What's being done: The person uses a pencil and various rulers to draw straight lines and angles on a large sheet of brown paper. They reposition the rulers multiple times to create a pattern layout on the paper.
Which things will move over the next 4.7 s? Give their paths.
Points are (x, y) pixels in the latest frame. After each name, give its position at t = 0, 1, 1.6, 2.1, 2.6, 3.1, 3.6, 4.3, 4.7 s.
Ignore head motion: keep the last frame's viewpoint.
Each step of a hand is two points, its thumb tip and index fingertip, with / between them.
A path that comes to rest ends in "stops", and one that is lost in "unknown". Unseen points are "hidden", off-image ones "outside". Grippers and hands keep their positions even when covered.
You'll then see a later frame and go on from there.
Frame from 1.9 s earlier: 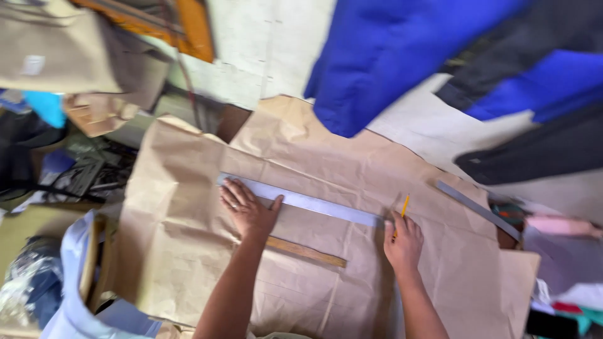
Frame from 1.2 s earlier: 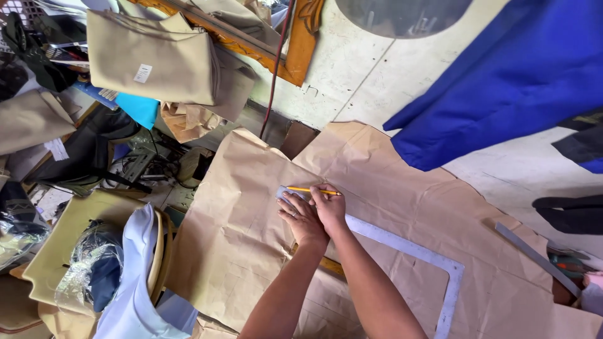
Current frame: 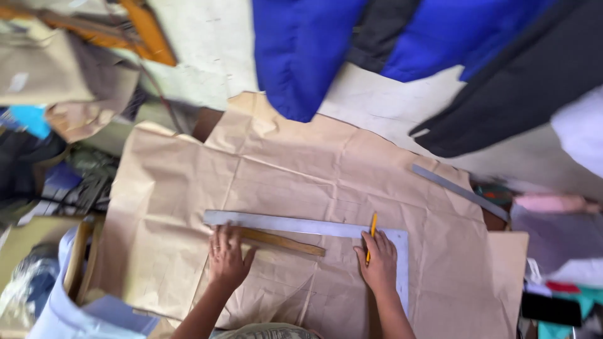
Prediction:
yellow pencil: (371, 237) (296, 214) (261, 197) (273, 193) (260, 192) (224, 175) (219, 174) (207, 175) (202, 191)
metal L-square ruler: (334, 229) (298, 228) stops
wooden ruler: (273, 240) (242, 228) (227, 189) (211, 180) (204, 178) stops
left hand: (255, 248)/(237, 224) (202, 254)/(203, 261) (212, 198)/(196, 195) (211, 182)/(179, 171) (211, 180)/(172, 169) (218, 184)/(174, 171) (218, 183)/(173, 170) (218, 184)/(173, 172) (217, 190)/(176, 172)
right hand: (357, 248)/(364, 234) (280, 225)/(280, 209) (251, 213)/(246, 199) (258, 208)/(256, 196) (258, 200)/(254, 188) (225, 177)/(223, 174) (221, 174)/(218, 171) (208, 176)/(204, 173) (203, 195)/(198, 189)

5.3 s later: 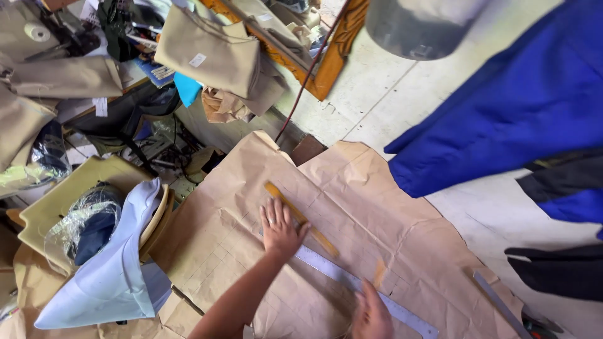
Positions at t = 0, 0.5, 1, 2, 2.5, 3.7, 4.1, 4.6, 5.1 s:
yellow pencil: (378, 279) outside outside outside outside (422, 294) outside outside outside
metal L-square ruler: (358, 285) (360, 302) (422, 306) (425, 308) (421, 306) (407, 298) (413, 301) (418, 317) (420, 300)
wooden ruler: (301, 218) (342, 259) outside outside outside outside outside outside (330, 320)
left hand: (310, 224)/(285, 203) (335, 261)/(340, 256) outside/(366, 333) (407, 327)/(410, 297) (406, 327)/(409, 296) (409, 327)/(411, 298) (407, 326)/(410, 298) outside/(374, 329) outside/(339, 323)
right hand: (359, 296)/(364, 283) outside outside outside outside (421, 290)/(418, 292) (490, 335)/(488, 336) outside outside

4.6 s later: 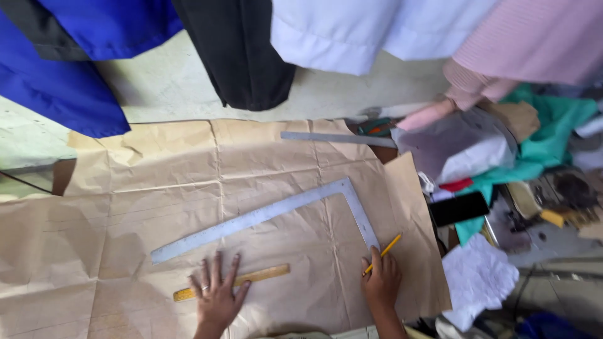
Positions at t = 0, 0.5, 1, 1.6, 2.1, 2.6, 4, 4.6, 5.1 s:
yellow pencil: (382, 254) (377, 242) (353, 272) (334, 274) (329, 280) (340, 275) (328, 282) (260, 275) (329, 279)
metal L-square ruler: (278, 208) (270, 194) (290, 195) stops
wooden ruler: (233, 282) (209, 280) (278, 298) (276, 300) (278, 290) (288, 288) (283, 285) (270, 285) (288, 286)
left hand: (251, 281)/(238, 253) (228, 288)/(220, 274) (275, 302)/(241, 289) (269, 306)/(271, 291) (292, 294)/(258, 301) (290, 289)/(241, 291) stops
right hand: (364, 258)/(373, 246) (361, 248)/(366, 239) (335, 285)/(340, 275) (327, 290)/(327, 286) (324, 301)/(319, 287) (334, 294)/(330, 281) (325, 284)/(318, 275) (257, 277)/(253, 277) (326, 278)/(324, 281)

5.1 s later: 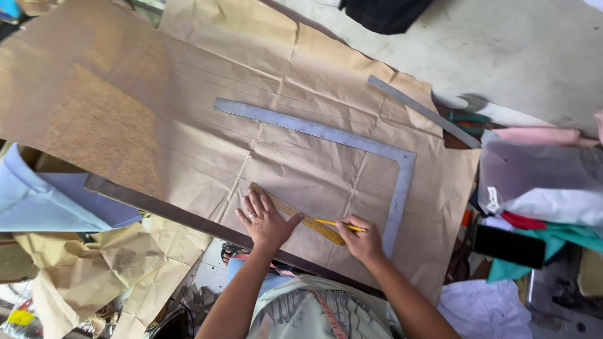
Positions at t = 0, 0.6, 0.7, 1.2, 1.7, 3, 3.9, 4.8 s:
yellow pencil: (340, 225) (409, 238) (405, 237) (409, 253) (418, 249) (395, 276) (391, 281) (390, 283)
metal L-square ruler: (344, 137) (345, 137) (342, 136) (338, 148) (346, 146) (347, 138) (353, 139) (353, 140)
wooden ruler: (298, 216) (263, 194) (247, 180) (245, 179) stops
left hand: (303, 217)/(260, 190) (271, 198)/(224, 181) (249, 182)/(211, 168) (288, 194)/(278, 165) (361, 175)/(363, 148) (354, 169)/(357, 143) (351, 169)/(355, 143) (356, 169)/(360, 143)
right hand: (338, 223)/(335, 224) (383, 236)/(396, 228) (380, 236)/(396, 229) (381, 250)/(403, 239) (392, 244)/(413, 236) (369, 266)/(387, 264) (371, 272)/(389, 270) (369, 273)/(386, 271)

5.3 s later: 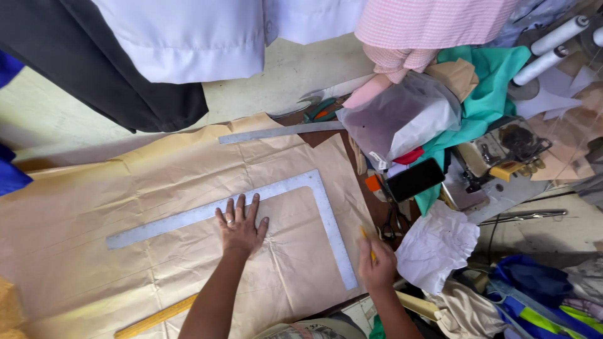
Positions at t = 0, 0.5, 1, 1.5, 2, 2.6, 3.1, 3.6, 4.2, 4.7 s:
yellow pencil: (368, 245) (343, 175) (341, 178) (345, 182) (343, 200) (412, 276) (363, 246) (367, 241) stops
metal L-square ruler: (245, 200) (244, 198) (251, 198) (249, 198) (250, 199) (242, 239) (261, 279) (278, 268) (276, 276) (277, 280)
left hand: (267, 218)/(256, 195) (263, 215)/(256, 196) (263, 215)/(256, 198) (263, 214)/(256, 197) (254, 208)/(250, 195) (222, 264)/(214, 249) (282, 266)/(267, 271) (284, 265)/(270, 256) (275, 290)/(261, 275) (276, 291)/(263, 276)
right hand: (364, 241)/(360, 237) (332, 177)/(331, 172) (329, 176)/(328, 173) (334, 180)/(331, 176) (336, 189)/(334, 184) (406, 262)/(403, 252) (352, 243)/(353, 226) stops

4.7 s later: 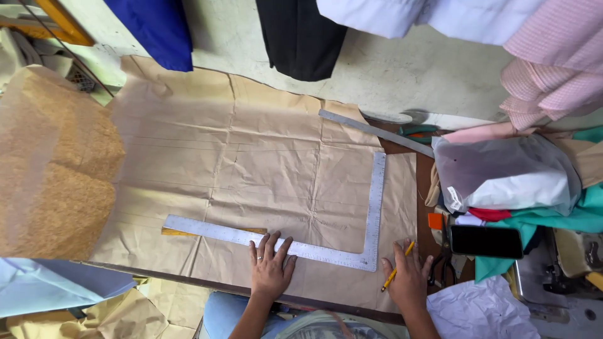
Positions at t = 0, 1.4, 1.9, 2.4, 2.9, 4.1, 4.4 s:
yellow pencil: (398, 266) (385, 272) (385, 280) (385, 282) (384, 285) (397, 289) (400, 292)
left hand: (294, 258)/(290, 239) (379, 284)/(390, 281) unknown
right hand: (384, 262)/(394, 245) (369, 279)/(373, 262) (372, 277)/(375, 263) (371, 278)/(374, 264) (370, 280)/(372, 265) (388, 274)/(388, 267) (390, 275)/(388, 270)

